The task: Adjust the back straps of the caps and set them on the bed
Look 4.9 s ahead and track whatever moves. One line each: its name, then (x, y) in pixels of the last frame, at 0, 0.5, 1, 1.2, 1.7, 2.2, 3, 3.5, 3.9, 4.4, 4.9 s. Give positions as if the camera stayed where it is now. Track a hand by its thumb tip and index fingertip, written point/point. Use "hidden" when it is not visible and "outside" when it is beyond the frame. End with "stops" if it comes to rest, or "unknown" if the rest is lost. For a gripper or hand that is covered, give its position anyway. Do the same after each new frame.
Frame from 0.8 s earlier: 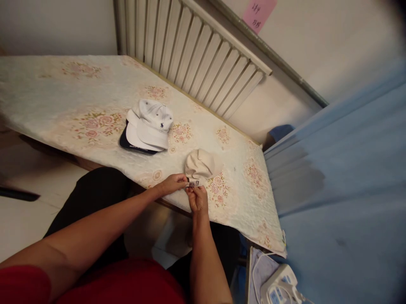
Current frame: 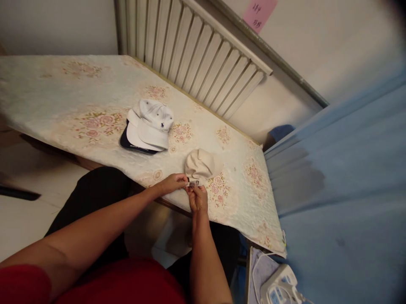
beige baseball cap: (202, 164) (202, 163) (202, 163) (202, 163) (202, 163) (199, 164) (202, 165) (201, 165) (202, 166) (205, 164) (211, 161)
left hand: (189, 184)/(187, 185) (190, 184)/(187, 185) (189, 183)/(187, 182) (188, 183)/(186, 182) (189, 183)/(186, 182) (186, 183)/(185, 182) (197, 184)/(193, 182) (195, 184)/(191, 182) (183, 171)/(181, 179) (194, 163)/(197, 163) (199, 160)/(203, 160)
right hand: (191, 184)/(195, 184) (192, 183)/(194, 182) (191, 182)/(192, 182) (191, 182)/(191, 182) (190, 182)/(192, 182) (188, 183)/(191, 181) (197, 186)/(198, 186) (197, 186)/(199, 186) (201, 188)/(204, 186) (210, 189)/(213, 186) (221, 186)/(224, 183)

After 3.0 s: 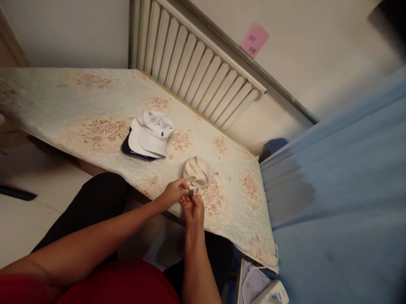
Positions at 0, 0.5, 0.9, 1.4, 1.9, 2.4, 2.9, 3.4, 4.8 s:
beige baseball cap: (197, 173) (196, 173) (197, 175) (200, 173) (205, 170) stops
left hand: (191, 191)/(187, 189) (189, 191)/(186, 189) (179, 178)/(177, 186) (190, 171)/(193, 172) (194, 169)/(198, 169) (194, 166)/(197, 170) (195, 164)/(200, 167) stops
right hand: (191, 193)/(192, 194) (191, 194)/(193, 193) (195, 196)/(198, 194) (203, 197)/(206, 194) (213, 194)/(216, 192) (212, 194)/(215, 192) (209, 198)/(208, 202) (216, 200)/(215, 198) (205, 196)/(211, 189)

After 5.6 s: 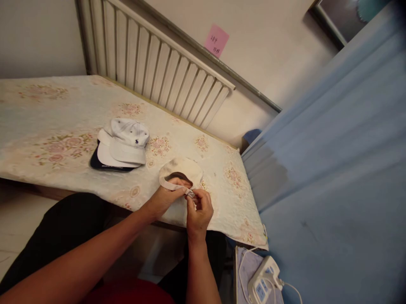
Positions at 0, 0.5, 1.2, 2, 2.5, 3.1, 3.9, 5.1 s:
left hand: (188, 190)/(184, 190) (188, 191)/(189, 184) (188, 191)/(185, 193) (164, 166)/(175, 171) (174, 171)/(185, 175) (194, 203)/(190, 194) (191, 204)/(193, 198) (180, 180)/(180, 179)
right hand: (191, 196)/(191, 192) (189, 197)/(190, 193) (188, 197)/(190, 193) (188, 201)/(190, 199) (196, 199)/(199, 199) (190, 200)/(194, 199) (192, 199)/(195, 200) (196, 199)/(199, 199)

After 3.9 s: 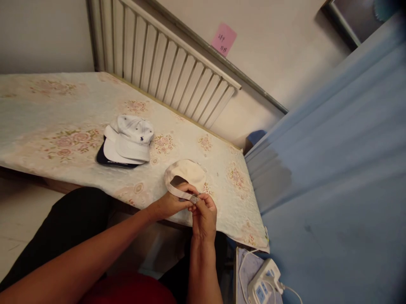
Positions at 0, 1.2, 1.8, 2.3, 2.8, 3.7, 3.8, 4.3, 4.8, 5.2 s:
left hand: (195, 203)/(196, 197) (185, 179)/(185, 177) (168, 162)/(179, 171) (169, 161)/(177, 172) (166, 161)/(178, 172) (165, 161)/(177, 172) (165, 161)/(177, 173) (165, 164)/(182, 169) (165, 165)/(177, 176) (165, 165)/(178, 175)
right hand: (195, 198)/(199, 199) (199, 198)/(202, 198) (199, 197)/(201, 197) (196, 198)/(198, 195) (191, 201)/(190, 198) (190, 202)/(189, 197) (189, 203)/(190, 196) (195, 202)/(193, 196) (189, 201)/(186, 200) (189, 201)/(188, 202)

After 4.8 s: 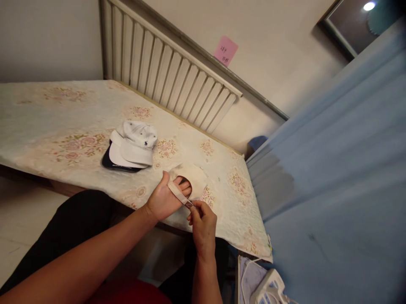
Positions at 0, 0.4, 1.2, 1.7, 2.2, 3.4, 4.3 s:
left hand: (169, 169)/(181, 180) (169, 169)/(181, 179) (168, 169)/(178, 180) (175, 175)/(181, 181) (190, 207)/(186, 204) (191, 198)/(192, 201) (188, 195)/(188, 194)

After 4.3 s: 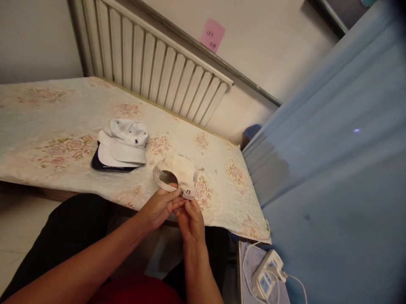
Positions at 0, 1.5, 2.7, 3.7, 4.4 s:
beige baseball cap: (178, 173) (205, 173) (177, 184) (174, 186) (174, 188)
left hand: (183, 189)/(182, 189) (178, 191)/(179, 194) (174, 188)/(172, 194) (172, 193)/(171, 198) (171, 184)/(170, 188)
right hand: (186, 202)/(185, 191) (215, 158)/(218, 156) (178, 184)/(176, 187) (170, 193)/(170, 190) (174, 188)/(180, 186)

